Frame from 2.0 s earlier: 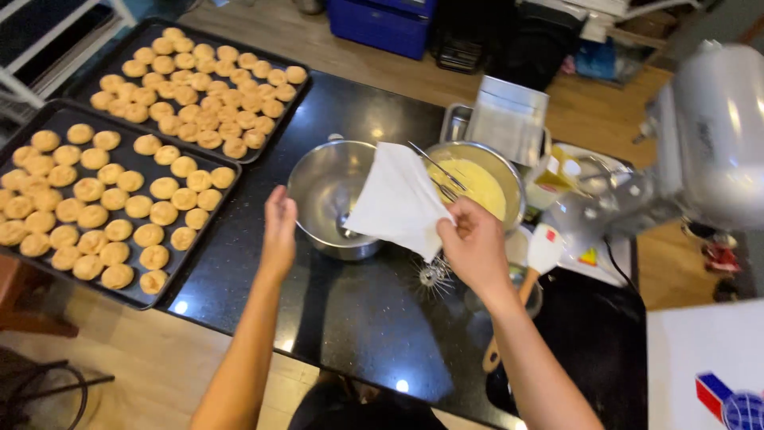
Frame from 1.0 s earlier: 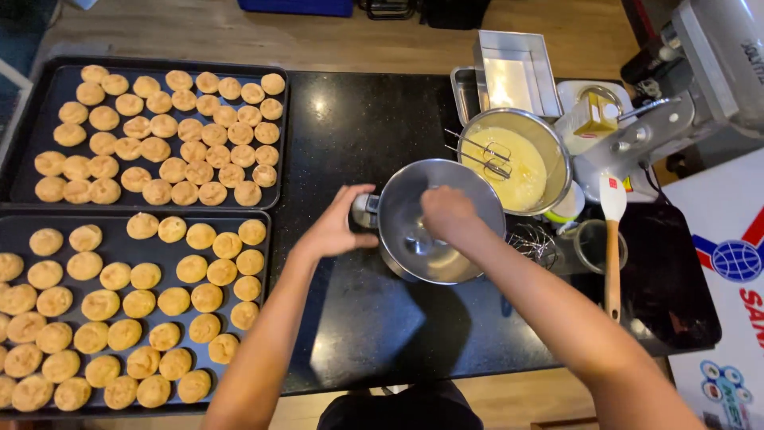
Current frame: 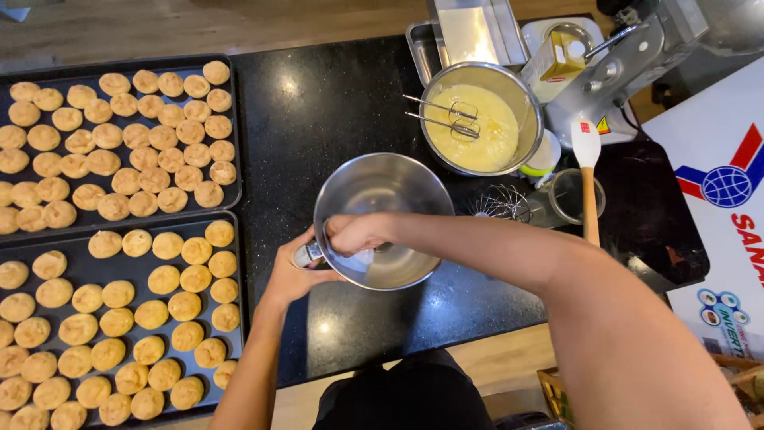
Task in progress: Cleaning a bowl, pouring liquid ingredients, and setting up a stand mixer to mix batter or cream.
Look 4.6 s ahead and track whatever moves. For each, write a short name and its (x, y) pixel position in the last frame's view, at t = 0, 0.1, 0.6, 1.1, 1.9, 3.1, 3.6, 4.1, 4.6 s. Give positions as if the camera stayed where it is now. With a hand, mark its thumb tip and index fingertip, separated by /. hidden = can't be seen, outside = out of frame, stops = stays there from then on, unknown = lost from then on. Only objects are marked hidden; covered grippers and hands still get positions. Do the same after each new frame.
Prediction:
white paper towel: (356, 258) (356, 261) (343, 236) (353, 224) (332, 237) hidden (391, 276) (307, 167) (303, 194)
steel mixer bowl with handle: (383, 221) (385, 220) (384, 215) (388, 215) (372, 221) (374, 228) (360, 226) stops
left hand: (346, 278)/(331, 223) (349, 279)/(335, 224) (349, 275)/(333, 221) (349, 274)/(327, 214) (328, 278)/(312, 217) (329, 287)/(312, 221) (318, 284)/(300, 221) stops
right hand: (329, 260)/(316, 261) (328, 261)/(314, 265) (327, 226)/(330, 221) (368, 241)/(361, 243) (344, 266)/(343, 256) (394, 231)/(391, 226) (369, 288)/(380, 281) (333, 180)/(330, 167) (398, 289)/(388, 278)

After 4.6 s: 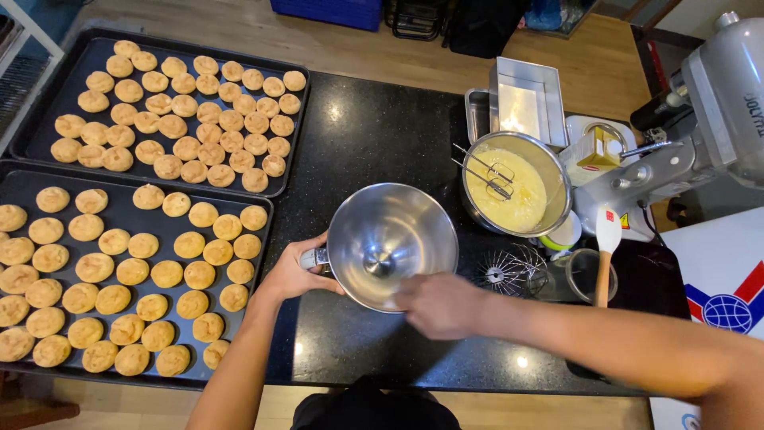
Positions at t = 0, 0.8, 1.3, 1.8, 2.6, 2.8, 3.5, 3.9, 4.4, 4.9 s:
white paper towel: (349, 207) (331, 246) (421, 301) hidden hidden hidden hidden (399, 202) (439, 257) (483, 317)
steel mixer bowl with handle: (392, 247) (391, 250) (392, 248) (394, 246) (404, 254) (403, 252) (405, 252) (411, 254) (412, 247) (414, 246)
left hand: (342, 292)/(341, 232) (339, 295)/(341, 257) (342, 292)/(338, 229) (340, 292)/(339, 225) (346, 296)/(347, 232) (346, 292)/(348, 231) (348, 295)/(350, 234) (359, 295)/(359, 236) (359, 285)/(360, 233) (371, 297)/(364, 241)
right hand: (414, 317)/(406, 304) (344, 245)/(333, 239) (411, 297)/(415, 280) (368, 280)/(371, 269) (381, 265)/(375, 253) (370, 304)/(371, 301) (389, 311)/(383, 312) (408, 209)/(398, 195) (363, 325)/(359, 315) (490, 312)/(495, 307)

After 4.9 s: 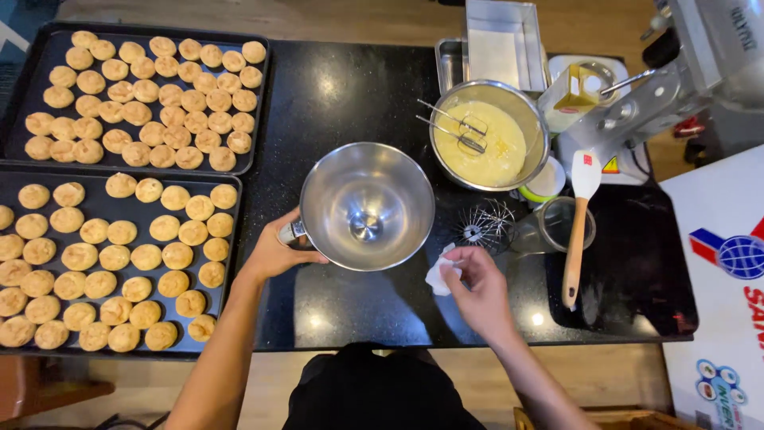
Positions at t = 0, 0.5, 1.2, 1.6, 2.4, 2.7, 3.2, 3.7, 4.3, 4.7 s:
white paper towel: (443, 272) (441, 288) (517, 291) (553, 265) (554, 260) stops
steel mixer bowl with handle: (366, 207) (371, 208) (371, 208) (371, 208) (360, 206) (368, 181) (358, 157) stops
left hand: (326, 261)/(319, 207) (447, 310)/(422, 257) (509, 296)/(506, 284) (465, 301)/(464, 296) (334, 262)/(269, 223) (366, 240)/(313, 215) (408, 250)/(364, 243) outside outside outside
right hand: (443, 266)/(448, 260) (457, 292)/(453, 269) (521, 296)/(518, 292) (559, 276)/(557, 268) (452, 286)/(451, 276) (430, 246)/(428, 239) (569, 274)/(558, 271) outside outside outside

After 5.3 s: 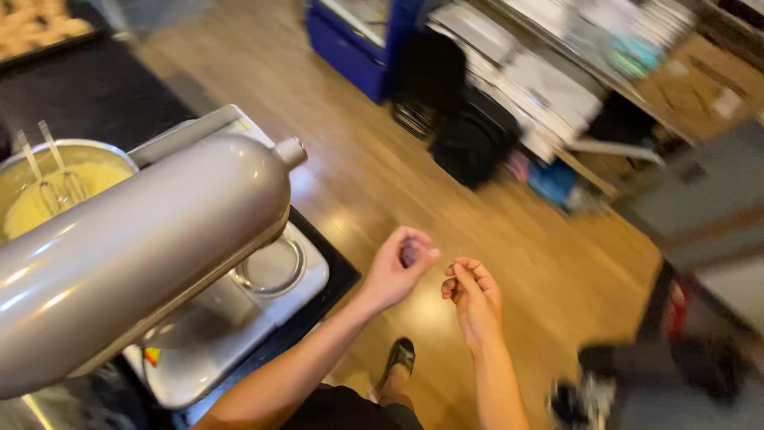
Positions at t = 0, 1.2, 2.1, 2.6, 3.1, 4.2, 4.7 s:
gold and white cream carton: (129, 241) (129, 241) (112, 163) (60, 8) (45, 11) (46, 6) outside
small white screw cap: (125, 232) (125, 232) (102, 150) outside outside (84, 68) (85, 59)
white pull-ring seal: hidden hidden hidden hidden hidden (45, 4) outside
left hand: (436, 255)/(427, 245) (127, 143)/(123, 171) (81, 119)/(82, 105) outside outside (62, 62)/(101, 72) (77, 61)/(81, 76)
right hand: (460, 269)/(458, 264) (221, 46)/(217, 52) (0, 25)/(21, 40) outside outside/(25, 0) outside/(14, 1) outside

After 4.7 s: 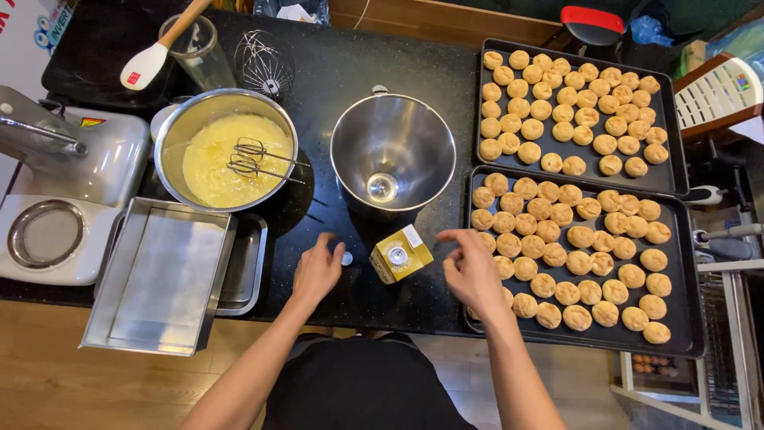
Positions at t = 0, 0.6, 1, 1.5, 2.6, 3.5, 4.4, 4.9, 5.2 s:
gold and white cream carton: (400, 256) (406, 260) (413, 257) (415, 257) (423, 260) (426, 266) (425, 266) (422, 262) (414, 266)
white pull-ring seal: (398, 254) hidden hidden hidden (425, 269) (425, 275) (433, 271) (452, 262) (450, 215)
left hand: (339, 248)/(332, 242) (418, 290)/(426, 235) (418, 282)/(434, 235) (411, 281)/(432, 232) (427, 285)/(439, 233) (425, 277)/(433, 236) (432, 291)/(433, 237) (438, 291)/(435, 234) (409, 290)/(381, 218)
right hand: (444, 266)/(435, 240) (411, 274)/(422, 269) (410, 276)/(423, 270) (408, 272)/(416, 268) (428, 276)/(450, 271) (418, 277)/(421, 294) (428, 273)/(440, 282) (449, 269)/(461, 276) (462, 218)/(462, 226)

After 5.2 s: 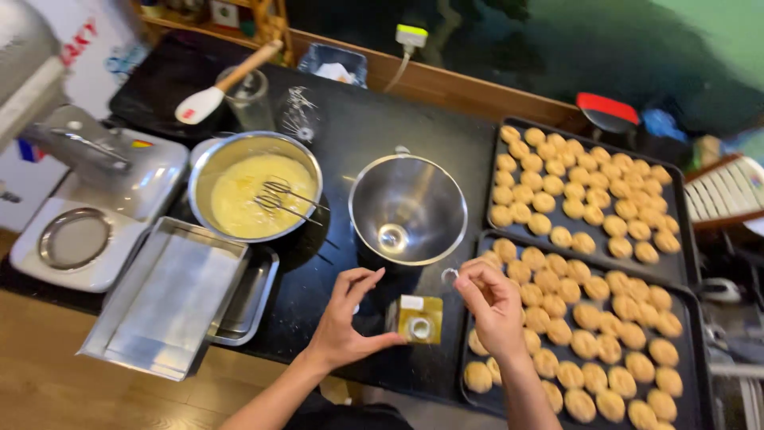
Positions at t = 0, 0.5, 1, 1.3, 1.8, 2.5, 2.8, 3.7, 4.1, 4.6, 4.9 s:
gold and white cream carton: (417, 319) (417, 319) (417, 319) (417, 319) (417, 319) (403, 325) (453, 298) (486, 268) (483, 268) (481, 265) (478, 257)
small white screw cap: (355, 308) (355, 308) (355, 308) (355, 308) (355, 308) (345, 309) (339, 303) (321, 300) stops
white pull-ring seal: (450, 276) (370, 123) hidden hidden hidden hidden hidden hidden hidden hidden hidden
left hand: (402, 345)/(384, 271) (297, 241)/(285, 221) (325, 290)/(322, 277) (345, 328)/(336, 278) (354, 321)/(353, 298) (353, 316)/(344, 307) (341, 311)/(335, 298) (474, 292)/(482, 291) (471, 281)/(483, 290) (464, 275)/(479, 278) (451, 266)/(467, 270)
right hand: (460, 281)/(460, 289) (374, 113)/(373, 123) outside (506, 57)/(506, 62) (469, 313)/(457, 281) (407, 370)/(401, 309) (426, 337)/(454, 290) (440, 272)/(485, 227) (433, 272)/(486, 227) (428, 267)/(475, 231) (425, 249)/(488, 224)

